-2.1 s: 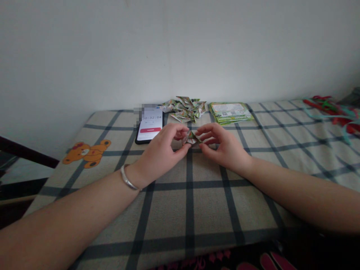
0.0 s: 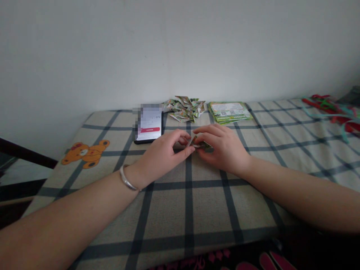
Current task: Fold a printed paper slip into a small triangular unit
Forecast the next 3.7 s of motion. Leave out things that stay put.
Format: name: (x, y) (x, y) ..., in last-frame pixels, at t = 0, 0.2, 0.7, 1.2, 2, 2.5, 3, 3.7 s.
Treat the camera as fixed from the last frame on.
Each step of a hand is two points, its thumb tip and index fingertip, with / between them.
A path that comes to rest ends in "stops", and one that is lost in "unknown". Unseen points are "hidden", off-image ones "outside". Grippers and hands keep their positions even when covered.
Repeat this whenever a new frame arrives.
left hand: (194, 149)/(191, 139) (195, 152)/(192, 140) (196, 153)/(192, 145) (196, 153)/(191, 142) (192, 148)/(188, 137) (190, 147)/(188, 138) (185, 142)/(186, 139) (187, 148)/(188, 144)
right hand: (199, 149)/(196, 146) (199, 148)/(197, 145) (198, 148)/(198, 147) (196, 147)/(197, 147) (199, 144)/(198, 142) (201, 141)/(201, 144) (199, 149)/(202, 144) (201, 149)/(203, 148)

